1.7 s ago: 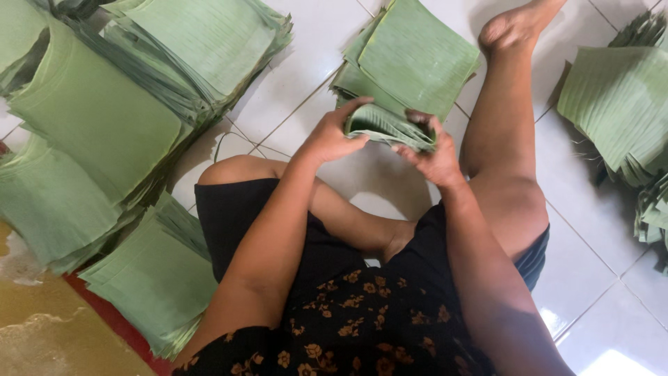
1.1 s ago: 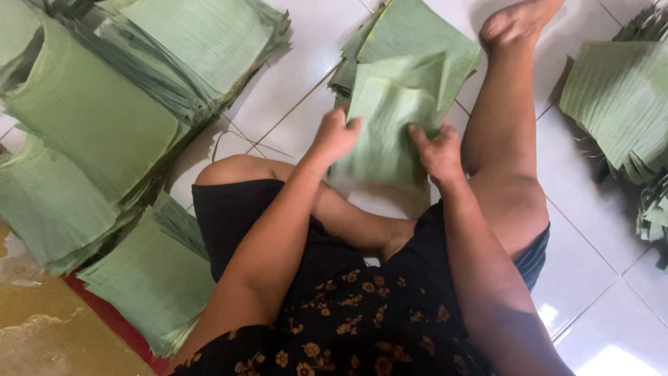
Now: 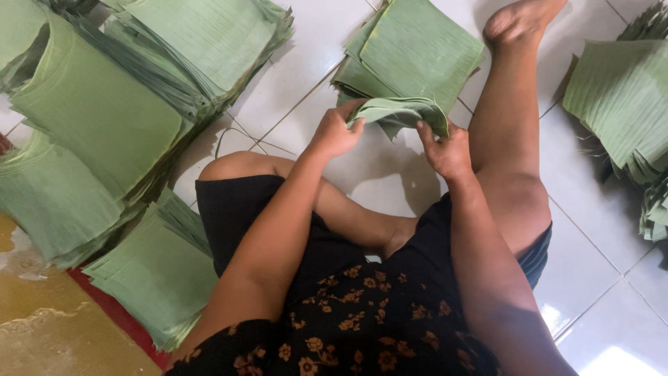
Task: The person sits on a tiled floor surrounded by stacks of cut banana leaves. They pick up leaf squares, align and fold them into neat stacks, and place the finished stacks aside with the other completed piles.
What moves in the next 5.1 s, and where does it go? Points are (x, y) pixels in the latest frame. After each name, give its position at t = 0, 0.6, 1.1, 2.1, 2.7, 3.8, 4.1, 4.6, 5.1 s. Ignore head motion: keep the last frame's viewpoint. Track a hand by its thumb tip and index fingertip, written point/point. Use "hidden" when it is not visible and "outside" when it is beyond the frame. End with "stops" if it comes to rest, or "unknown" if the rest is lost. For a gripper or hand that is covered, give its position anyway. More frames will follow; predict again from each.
stack of banana leaf squares: (397, 113) (405, 124) (410, 100) (390, 139) (305, 253) (155, 249) (173, 258) (155, 267) (155, 267)
left hand: (362, 115)/(365, 99) (369, 105)/(375, 100) (369, 115)/(370, 96) (350, 135)/(357, 118) (257, 204)/(266, 168) (154, 265)/(141, 252) (162, 277)/(138, 268) (205, 252)/(174, 239) (231, 216)/(204, 191)
right hand: (425, 123)/(428, 119) (489, 98)/(466, 98) (426, 124)/(427, 116) (428, 147)/(422, 124) (353, 213)/(347, 201) (376, 195)/(365, 181) (378, 200)/(371, 184) (375, 215)/(367, 190) (508, 198)/(512, 186)

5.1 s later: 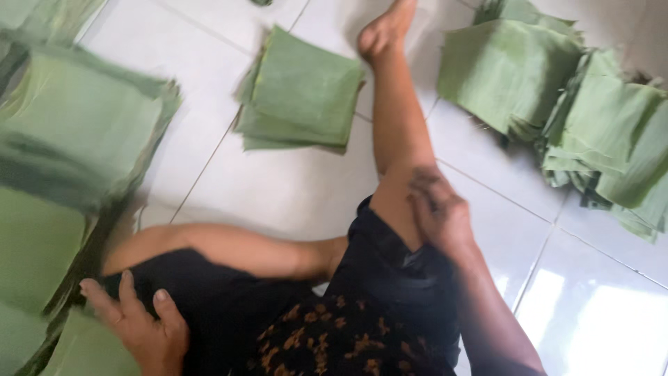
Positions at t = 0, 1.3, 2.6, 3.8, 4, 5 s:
bunch of banana leaf squares: (501, 73) (530, 57) (360, 139) (294, 137) (284, 141) (301, 141)
left hand: (160, 295)/(126, 279) (167, 259)/(137, 245) (293, 164)/(289, 146) (279, 160)/(273, 148) (281, 160)/(272, 142) (286, 162)/(273, 139)
right hand: (417, 193)/(416, 181) (490, 109)/(510, 88) (367, 161)/(389, 113) (327, 140)/(329, 113) (309, 144)/(304, 124) (372, 89)/(371, 62)

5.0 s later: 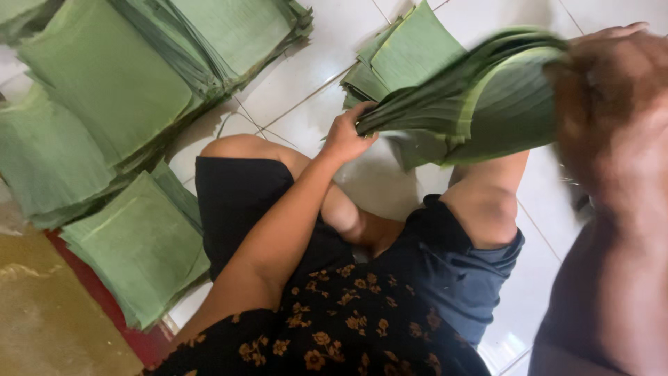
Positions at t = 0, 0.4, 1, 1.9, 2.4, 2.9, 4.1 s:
bunch of banana leaf squares: (428, 115) (410, 133) (416, 128) (404, 147) (422, 127) (407, 139) (417, 156)
single banana leaf square: (511, 104) (585, 122) (559, 245) stops
left hand: (375, 131)/(374, 105) (374, 120)/(370, 107) (372, 120)/(373, 111) (387, 137)/(386, 121) (380, 133)/(382, 118) (390, 154)/(394, 116) (391, 157)/(400, 146)
right hand: (559, 91)/(575, 64) outside/(652, 3) (614, 4)/(636, 21) (434, 142)/(429, 139) (440, 136)/(452, 114) (422, 127)/(424, 119) (638, 22)/(627, 24)

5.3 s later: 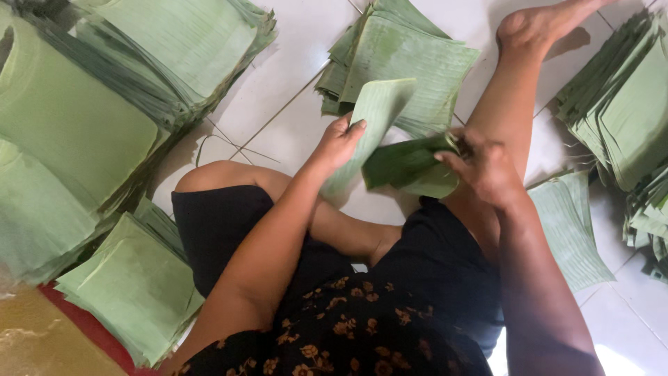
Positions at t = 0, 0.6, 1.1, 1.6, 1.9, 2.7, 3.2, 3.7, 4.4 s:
bunch of banana leaf squares: (388, 151) (392, 163) (396, 151) (343, 134) (122, 135) (47, 193) (24, 212) stops
loose pile of banana leaf squares: (402, 65) (402, 65) (402, 65) (402, 65) (402, 65) (402, 65) (402, 65) (402, 65) (407, 112)
left hand: (366, 123)/(372, 116) (370, 136)/(386, 138) (359, 117)/(382, 122) (313, 124)/(316, 107) (60, 131)/(22, 119) (25, 198)/(23, 193) (122, 182)/(109, 166) (417, 45)/(429, 29) (410, 83)/(389, 66)
right hand: (439, 158)/(445, 136) (436, 147)/(427, 140) (439, 134)/(450, 120) (462, 135)/(462, 121) (458, 135)/(458, 130) (444, 151)/(446, 140) (438, 130)/(421, 134) (401, 133)/(392, 131) (419, 137)/(430, 130)

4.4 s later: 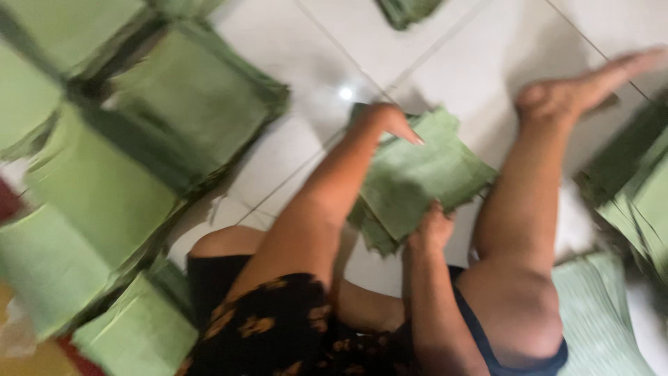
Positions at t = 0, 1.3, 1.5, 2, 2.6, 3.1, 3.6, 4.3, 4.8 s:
loose pile of banana leaf squares: (420, 178) (406, 172) (407, 174) (401, 187) (382, 173) (402, 191) (406, 187) (401, 203) (398, 167)
left hand: (424, 148)/(405, 127) (429, 147)/(413, 122) (426, 149)/(406, 123) (376, 163)/(391, 149) (347, 177)/(347, 153) (369, 184)/(370, 157) (368, 195)/(367, 167) (375, 191)/(376, 183) (365, 164)/(363, 148)
right hand: (435, 197)/(446, 189) (412, 206)/(415, 198) (410, 205)/(417, 197) (427, 194)/(438, 183) (406, 183)/(415, 163) (424, 190)/(433, 165) (423, 196)/(427, 184) (437, 188)/(444, 184) (423, 202)/(424, 193)

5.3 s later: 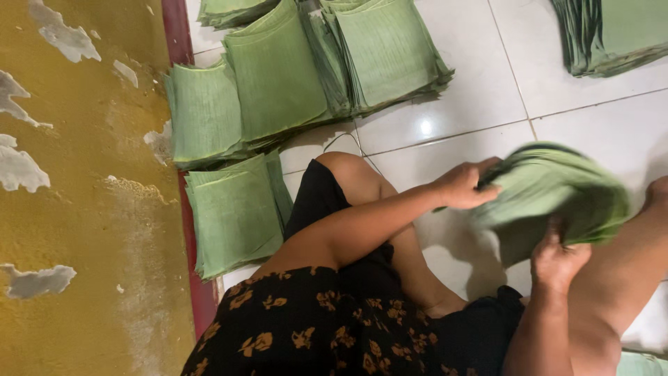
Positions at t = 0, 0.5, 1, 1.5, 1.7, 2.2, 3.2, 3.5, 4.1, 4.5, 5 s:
loose pile of banana leaf squares: (551, 196) (517, 91) (386, 47) stops
thick bunch of banana leaf squares: outside outside outside outside outside outside outside (570, 195) (522, 168) (530, 181) (521, 171)
left hand: (498, 190)/(506, 169) (461, 88)/(449, 72) (359, 54)/(343, 41) (386, 80)/(383, 75) (380, 121)/(379, 116) (396, 122)/(406, 106) (604, 271)/(609, 186) (515, 197)/(539, 175) (476, 180)/(485, 139) (475, 175)/(482, 159) (479, 177)/(486, 153)
right hand: (558, 217)/(559, 216) (519, 223)/(516, 216) (513, 230)/(514, 222) (497, 229)/(503, 218) (548, 227)/(578, 213) (651, 318)/outside outside (584, 253)/(612, 227) (521, 199)/(550, 181) (536, 196)/(552, 187) (557, 174)/(572, 159)

